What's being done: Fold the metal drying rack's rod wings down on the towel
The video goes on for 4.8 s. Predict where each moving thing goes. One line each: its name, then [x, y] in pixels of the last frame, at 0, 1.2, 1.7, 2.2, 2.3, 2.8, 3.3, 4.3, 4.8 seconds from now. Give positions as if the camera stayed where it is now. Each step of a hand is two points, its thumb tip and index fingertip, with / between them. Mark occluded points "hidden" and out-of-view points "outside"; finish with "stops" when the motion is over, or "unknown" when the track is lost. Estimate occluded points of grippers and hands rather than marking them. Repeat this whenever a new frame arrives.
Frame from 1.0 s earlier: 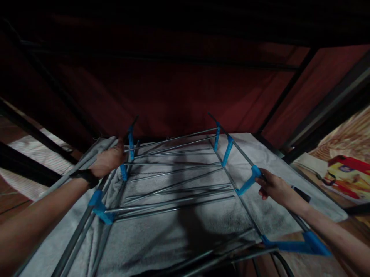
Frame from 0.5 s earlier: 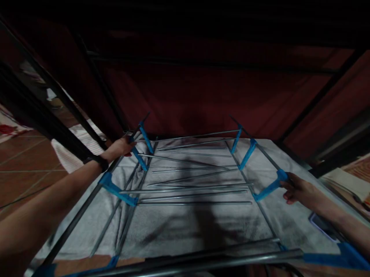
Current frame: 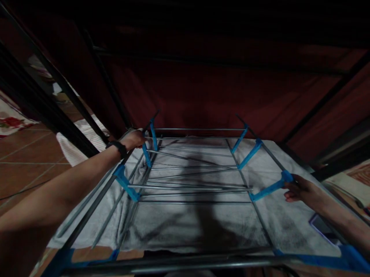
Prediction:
rack side frame with blue brackets: [134, 174] [135, 176] [134, 177] [132, 178] [132, 178] [133, 176] [136, 175] [119, 171] [130, 172]
metal rod: [199, 129] hidden [200, 136] [196, 140] [196, 140] [195, 140] [195, 134] [194, 120] [204, 112]

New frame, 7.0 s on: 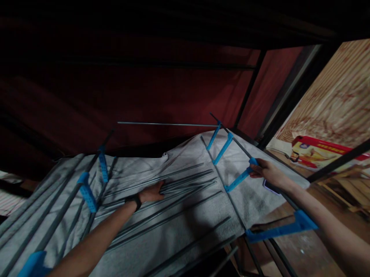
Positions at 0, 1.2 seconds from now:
bunch of metal rods: [159, 187] [159, 179]
left hand: [165, 197]/[167, 185] [163, 181]/[167, 177]

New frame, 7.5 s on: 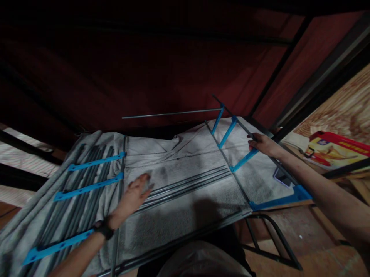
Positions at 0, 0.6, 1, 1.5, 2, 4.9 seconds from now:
rack side frame with blue brackets: [241, 155] [242, 155] [243, 155] [245, 155] [245, 156] [228, 168]
metal rod: [172, 113] [171, 113] [171, 114] [171, 111] [172, 111] [146, 136]
bunch of metal rods: [179, 188] [176, 194] [175, 193] [184, 248] [174, 250] [62, 207]
left hand: [146, 189]/[145, 176] [176, 205]/[179, 185] [176, 191]/[183, 184] [179, 250]/[188, 239] [170, 256]/[180, 239] [100, 181]/[83, 180]
right hand: [248, 143]/[245, 139] [250, 144]/[246, 138] [251, 144]/[247, 139] [252, 143]/[249, 138] [252, 144]/[249, 139] [233, 158]/[230, 152]

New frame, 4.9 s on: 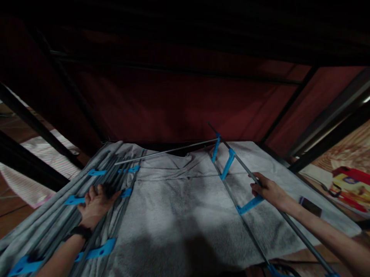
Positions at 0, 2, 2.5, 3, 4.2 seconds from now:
rack side frame with blue brackets: [246, 195] hidden [251, 192] hidden [255, 192]
metal rod: [166, 151] hidden [172, 148] hidden [160, 138]
bunch of metal rods: [87, 212] [109, 190] stops
metal rod: hidden hidden hidden [111, 212] [162, 180]
left hand: [117, 190]/[102, 187] [148, 148]/[153, 142] [113, 196]/[113, 193] [127, 193]/[129, 188] [181, 175]/[185, 169]

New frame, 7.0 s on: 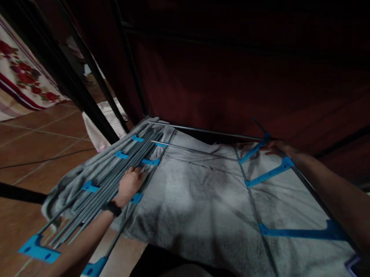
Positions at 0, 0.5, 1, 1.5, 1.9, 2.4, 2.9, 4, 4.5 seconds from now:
metal rod: [207, 132] [212, 132] [198, 130] [197, 125] [196, 126] [194, 128] [195, 128] [204, 134] [205, 135]
metal rod: [197, 151] [200, 151] [190, 148] [192, 151] [192, 153] [193, 154] [192, 154] [194, 156] [195, 159]
metal rod: hidden [120, 178] [170, 191] [191, 188] [186, 182] [185, 177] hidden [197, 157] [201, 157]
metal rod: hidden hidden hidden hidden [164, 178] [164, 178] [164, 178] [164, 178] [147, 199]
left hand: [145, 173]/[143, 171] [123, 174]/[126, 173] [167, 199]/[173, 188] [205, 186]/[209, 179] [198, 183]/[202, 176] [199, 178]/[204, 171] unknown
right hand: [268, 147]/[266, 145] [269, 146]/[268, 147] [270, 144]/[267, 146] [288, 153]/[278, 158] [284, 152]/[275, 158] [284, 152]/[274, 158] [284, 152]/[272, 159] [280, 155]/[274, 160] [280, 155]/[279, 163]

